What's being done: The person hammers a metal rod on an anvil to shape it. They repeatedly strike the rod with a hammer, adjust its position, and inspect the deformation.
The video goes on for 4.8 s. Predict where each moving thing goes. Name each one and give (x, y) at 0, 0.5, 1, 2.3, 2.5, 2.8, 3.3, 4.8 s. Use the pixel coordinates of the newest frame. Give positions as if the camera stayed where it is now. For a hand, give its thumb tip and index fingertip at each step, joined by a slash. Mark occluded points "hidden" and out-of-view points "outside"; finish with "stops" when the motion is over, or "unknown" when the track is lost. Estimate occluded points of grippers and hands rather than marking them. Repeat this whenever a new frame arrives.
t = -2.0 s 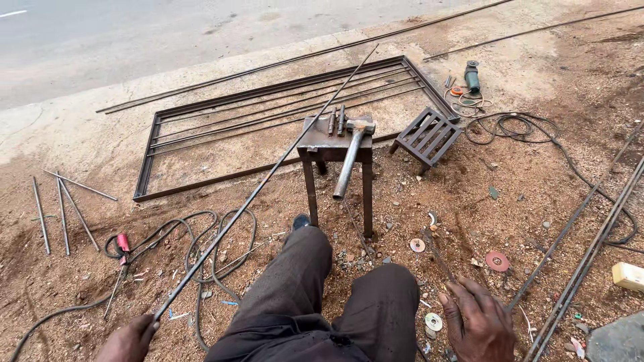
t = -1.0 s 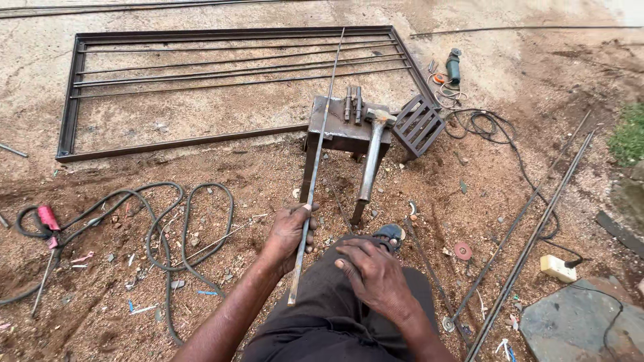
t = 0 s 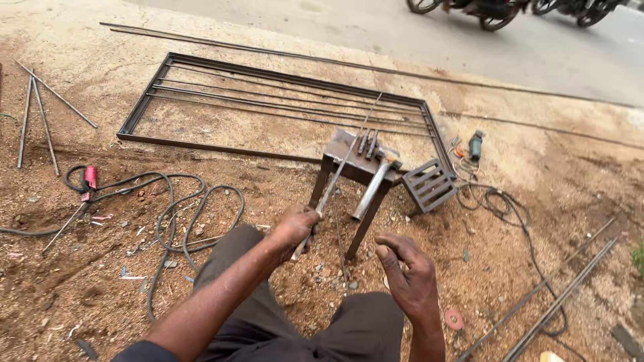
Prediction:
long thin square metal rod: (341, 167) (371, 156) (342, 186) (371, 163) (373, 152) (374, 150) (357, 167) (332, 167)
left hand: (320, 215)/(320, 221) (327, 251)/(335, 252) (320, 259)/(327, 265) (358, 203)/(374, 213) (356, 197)/(374, 206) (357, 198)/(375, 207) (342, 214)/(348, 227) (254, 264)/(258, 253)
right hand: (379, 250)/(377, 239) (370, 206)/(365, 199) (338, 218)/(342, 214) (379, 181)/(367, 177) (378, 180)/(367, 174) (380, 180)/(368, 174) (358, 199)/(347, 193) (344, 234)/(350, 229)

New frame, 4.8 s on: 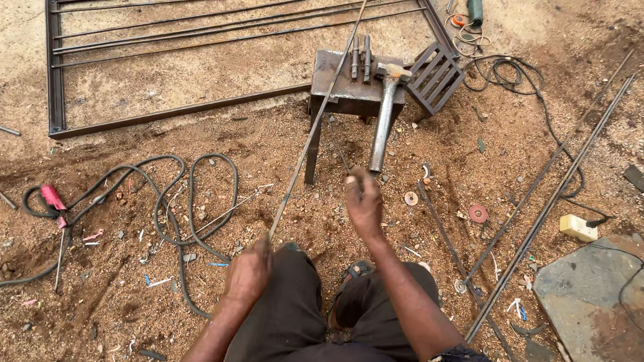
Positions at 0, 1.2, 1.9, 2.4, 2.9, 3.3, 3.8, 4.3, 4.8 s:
long thin square metal rod: (320, 113) (316, 124) (330, 98) (276, 139) (315, 122) (348, 157) (365, 171) (360, 182) (314, 164)
hammer with steel pipe handle: (385, 113) (382, 110) (369, 106) (382, 116) (380, 100) (376, 112) stops
left hand: (268, 247)/(266, 232) (309, 143)/(306, 144) (342, 126)/(329, 121) (262, 158)/(255, 152) (318, 150)/(302, 141) (394, 235)/(391, 219) (329, 197)/(347, 199) (378, 228)/(380, 235) (348, 212)/(336, 184)
right hand: (352, 185)/(354, 176) (373, 130)/(379, 131) (365, 134)/(363, 137) (370, 135)/(377, 136) (360, 132)/(364, 131) (348, 124)/(337, 130) (354, 121)/(343, 125) (351, 127)/(341, 129) (326, 137)/(318, 140)

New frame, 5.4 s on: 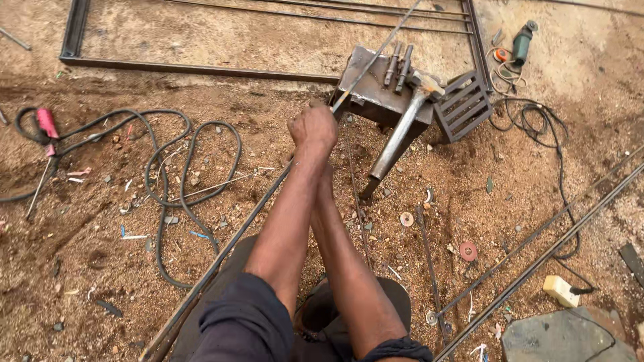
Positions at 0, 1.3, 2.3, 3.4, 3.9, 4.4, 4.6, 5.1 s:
long thin square metal rod: (332, 111) (312, 139) (333, 119) (331, 124) (316, 134) (321, 136) (356, 113) (438, 59)
hammer with steel pipe handle: (406, 121) (412, 49) (416, 49) (411, 56) (411, 100) (431, 121) (445, 119) (445, 119)
left hand: (323, 121)/(316, 123) (299, 157)/(299, 161) (324, 133)/(323, 128) (320, 141)/(320, 135) (291, 158)/(289, 146) (224, 261)/(225, 262) (281, 207)/(283, 208) (410, 102)/(423, 109)
right hand: (305, 151)/(298, 148) (403, 89)/(417, 81) (405, 97)/(418, 89) (400, 100)/(411, 96) (401, 128)/(396, 133) (414, 146)/(414, 148) (425, 166)/(435, 163) (411, 192)/(411, 184)

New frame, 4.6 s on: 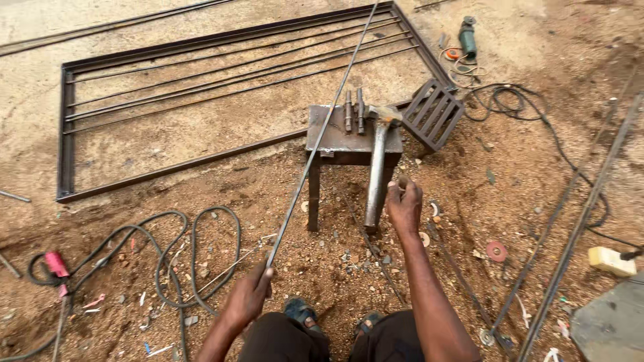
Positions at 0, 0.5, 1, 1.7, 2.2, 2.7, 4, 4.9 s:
long thin square metal rod: (312, 156) (360, 97) (414, 106) (349, 119) (334, 148) (313, 107) (311, 156) (312, 158)
hammer with steel pipe handle: (378, 161) (378, 161) (378, 161) (378, 161) (378, 161) (378, 161) (368, 126) (328, 133)
left hand: (268, 272)/(272, 270) (349, 143)/(364, 144) (413, 133)/(421, 143) (329, 178)/(327, 182) (329, 219)/(327, 212) (303, 163)/(308, 168) (304, 197)/(315, 199) (303, 216)/(313, 217)
right hand: (394, 183)/(402, 177) (386, 218)/(384, 209) (402, 229)/(399, 218) (451, 260)/(447, 249) (395, 250)/(393, 239) (378, 227)/(376, 216) (366, 168)/(381, 154) (342, 162)/(353, 148)

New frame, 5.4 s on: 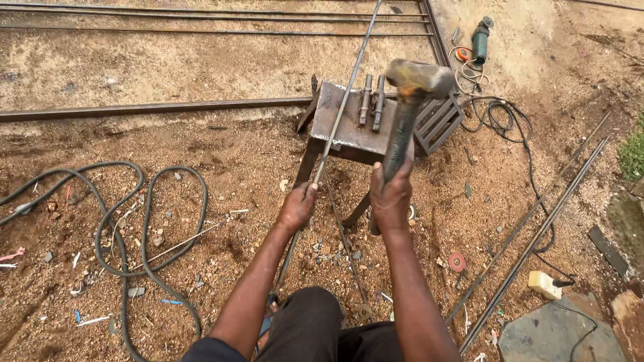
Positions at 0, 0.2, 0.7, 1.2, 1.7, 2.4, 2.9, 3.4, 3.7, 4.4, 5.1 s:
long thin square metal rod: (330, 141) (330, 139) (340, 114) (354, 137) (389, 174) (402, 176) (375, 200) (355, 267) (326, 348) (296, 262) outside
hammer with steel pipe handle: (401, 131) (380, 140) (389, 161) (393, 177) stops
left hand: (313, 184)/(317, 186) (313, 182)/(318, 184) (314, 185)/(312, 175) (342, 172)/(352, 173) (379, 171)/(388, 173) (388, 168)/(396, 170) (358, 164)/(367, 163) (356, 203)/(355, 190) (333, 280)/(331, 246) outside outside
right hand: (377, 162)/(397, 151) (366, 163)/(379, 156) (380, 172)/(386, 167) (384, 212)/(383, 200) (412, 292)/(371, 289) (437, 299)/(394, 281) outside outside outside (321, 229)/(285, 237) (316, 278)/(269, 274)

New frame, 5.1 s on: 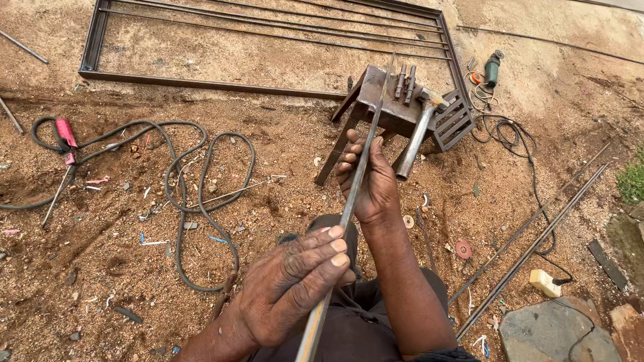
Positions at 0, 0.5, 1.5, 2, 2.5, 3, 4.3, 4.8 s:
long thin square metal rod: (363, 163) (368, 162) (321, 154) (346, 130) (350, 127) (345, 129) (374, 147) (372, 172)
hammer with steel pipe handle: (419, 133) (419, 133) (419, 133) (415, 131) (431, 93) (420, 89) (418, 133) (418, 133)
left hand: (341, 286)/(341, 257) (341, 305)/(363, 274) (312, 168)/(310, 170) (307, 181)/(307, 187) (308, 179)/(306, 188) (296, 197)/(296, 204) (407, 234)/(412, 215) (386, 257)/(369, 239)
right hand: (379, 137)/(349, 132) (385, 144)/(362, 136) (285, 199)/(277, 199) (401, 143)/(398, 149) (407, 134)/(414, 134) (399, 128)/(405, 129) (391, 127)/(373, 117) (390, 135)/(359, 121)

